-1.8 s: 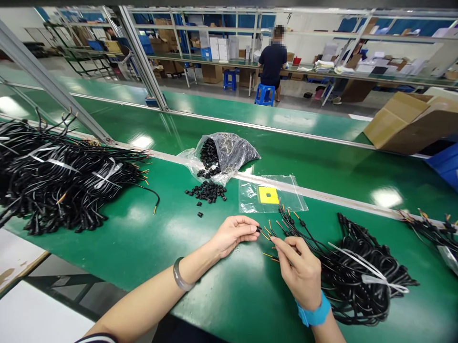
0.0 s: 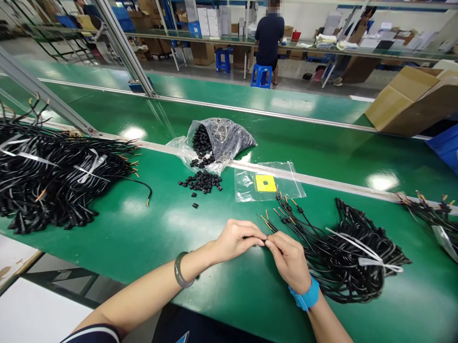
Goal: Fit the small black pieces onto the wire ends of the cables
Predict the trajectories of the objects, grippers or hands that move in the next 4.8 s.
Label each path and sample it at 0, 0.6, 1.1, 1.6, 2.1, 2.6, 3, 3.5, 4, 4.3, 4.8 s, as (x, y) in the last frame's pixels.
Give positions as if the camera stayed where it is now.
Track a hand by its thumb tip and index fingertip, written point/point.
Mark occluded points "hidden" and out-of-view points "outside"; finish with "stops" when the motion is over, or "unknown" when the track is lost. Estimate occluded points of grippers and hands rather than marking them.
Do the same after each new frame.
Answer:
small black plastic piece: (264, 241) (264, 236) (265, 238) (265, 235) (267, 238) (268, 229) hidden hidden hidden hidden hidden
small black plastic piece: hidden hidden hidden hidden hidden hidden hidden hidden (232, 187) (261, 183) (261, 184)
black cable with stripped wire ends: (277, 248) (277, 243) (278, 245) (278, 243) (278, 245) (281, 236) (292, 230) hidden hidden hidden hidden
left hand: (265, 241)/(270, 239) (263, 237)/(266, 236) (265, 237)/(268, 237) (265, 237)/(267, 234) (266, 239)/(269, 238) (264, 233)/(260, 207) (251, 214)/(247, 196) (211, 192)/(213, 188) (228, 191)/(233, 189) (257, 186)/(261, 188) (258, 187)/(260, 192)
right hand: (268, 240)/(263, 246) (271, 239)/(266, 243) (271, 239)/(266, 243) (270, 239)/(265, 240) (270, 240)/(265, 244) (276, 233)/(273, 228) (284, 227)/(283, 229) (282, 231)/(281, 233) (280, 231)/(279, 230) stops

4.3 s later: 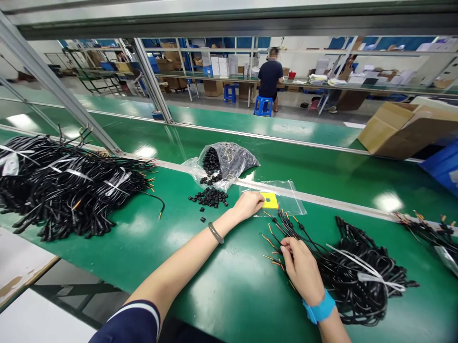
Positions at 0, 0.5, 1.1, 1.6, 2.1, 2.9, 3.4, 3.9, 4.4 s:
small black plastic piece: (264, 200) (265, 200) (263, 227) (262, 234) (269, 240) (274, 249) (274, 252) (273, 247) (276, 252)
black cable with stripped wire ends: (288, 248) (287, 248) (287, 250) (288, 252) (288, 254) (288, 260) (288, 261) (290, 257) (290, 260)
left hand: (261, 203)/(265, 204) (262, 204)/(264, 208) (263, 226)/(265, 225) (266, 230)/(264, 227) (272, 244)/(269, 238) (274, 251)/(275, 254) (273, 253)/(276, 260) (276, 252)/(270, 241) (277, 255)/(267, 249)
right hand: (283, 247)/(282, 248) (283, 246)/(281, 247) (282, 247)/(280, 247) (282, 247)/(280, 248) (280, 249)/(279, 248) (278, 251)/(275, 260) (277, 252)/(275, 262) (283, 251)/(277, 252) (282, 252)/(277, 257)

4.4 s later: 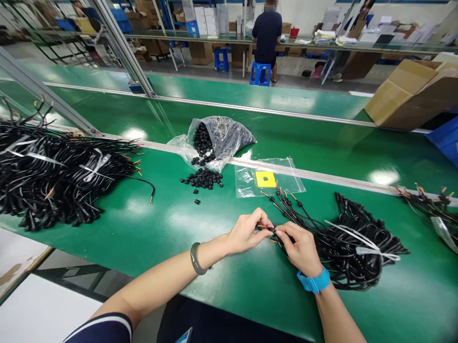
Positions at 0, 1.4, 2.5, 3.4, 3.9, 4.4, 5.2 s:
small black plastic piece: hidden hidden (259, 179) (260, 208) (259, 211) (259, 211) (265, 220)
black cable with stripped wire ends: (287, 237) (285, 228) hidden hidden hidden hidden hidden
left hand: (273, 233)/(264, 227) (251, 208)/(253, 198) (257, 182)/(259, 184) (263, 207)/(264, 206) (263, 210)/(261, 208) (264, 212)/(261, 208) (268, 226)/(267, 220)
right hand: (278, 230)/(274, 234) (280, 228)/(282, 232) (278, 226)/(275, 228) (280, 225)/(274, 223) (280, 225)/(275, 224) (277, 228)/(271, 225) (278, 229)/(273, 229)

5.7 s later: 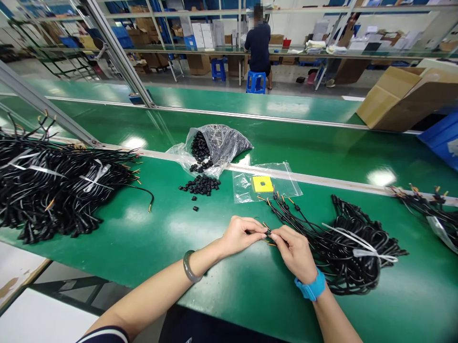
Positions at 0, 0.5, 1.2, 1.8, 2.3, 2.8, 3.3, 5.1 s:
black cable with stripped wire ends: (281, 240) (281, 244) (285, 240) (286, 240) (286, 239) (286, 239) (297, 227) hidden
left hand: (267, 237)/(269, 235) (267, 238)/(271, 241) (271, 236)/(273, 233) (271, 235)/(274, 225) (274, 236)/(274, 232) (274, 236)/(276, 232) (212, 195)/(211, 194) (254, 190)/(258, 193)
right hand: (273, 234)/(269, 240) (271, 237)/(270, 246) (279, 234)/(273, 237) (278, 233)/(272, 235) (278, 234)/(272, 236) (277, 234)/(273, 236) (290, 223)/(288, 225) (287, 236)/(281, 235)

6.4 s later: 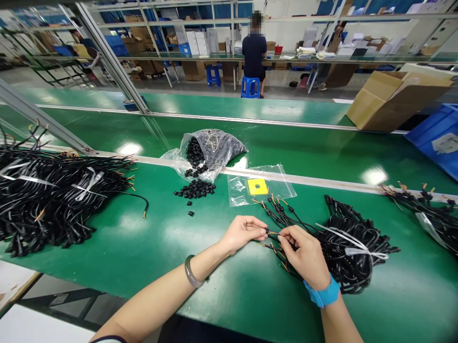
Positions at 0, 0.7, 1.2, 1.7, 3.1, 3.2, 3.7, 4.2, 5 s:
small black plastic piece: (267, 232) (275, 238) (278, 243) (280, 248) (279, 246) (279, 247) (279, 245) hidden hidden
black cable with stripped wire ends: (288, 240) (289, 243) (294, 251) (294, 256) (292, 254) (293, 255) (293, 254) (289, 244) hidden
left hand: (270, 232)/(268, 228) (277, 242)/(274, 236) (277, 243)/(278, 240) (278, 250)/(281, 255) (279, 251)/(273, 236) (280, 253)/(272, 238) (284, 254)/(277, 236) (235, 210)/(238, 203) (211, 192)/(215, 190)
right hand: (282, 235)/(280, 240) (280, 240)/(276, 240) (287, 248)/(282, 248) (285, 250)/(282, 256) (286, 250)/(280, 251) (286, 251)/(278, 252) (285, 249)/(279, 249) (286, 248)/(285, 241) (284, 242)/(283, 237)

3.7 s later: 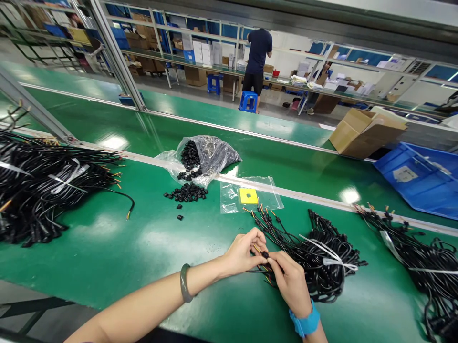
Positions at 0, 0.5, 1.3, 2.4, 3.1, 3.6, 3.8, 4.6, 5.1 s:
small black plastic piece: hidden hidden hidden (244, 198) (249, 229) (249, 233) (249, 234) (254, 247) (258, 254)
black cable with stripped wire ends: (278, 264) (274, 254) hidden hidden hidden hidden hidden hidden hidden
black cable with stripped wire ends: hidden hidden (271, 253) (272, 252) (274, 253) (274, 254) (274, 255) (271, 260) (271, 263)
left hand: (269, 263)/(264, 245) (225, 217)/(228, 210) (203, 197)/(207, 195) (241, 200)/(243, 204) (250, 230)/(251, 226) (252, 233)/(251, 230) (252, 235)/(250, 231) (258, 253)/(256, 246) (257, 259)/(255, 258)
right hand: (271, 259)/(264, 259) (271, 257)/(271, 250) (270, 251)/(269, 246) (269, 249)/(266, 254) (270, 251)/(265, 249) (270, 252)/(264, 250) (269, 252)/(264, 251) (267, 256)/(262, 254) (265, 256)/(260, 261)

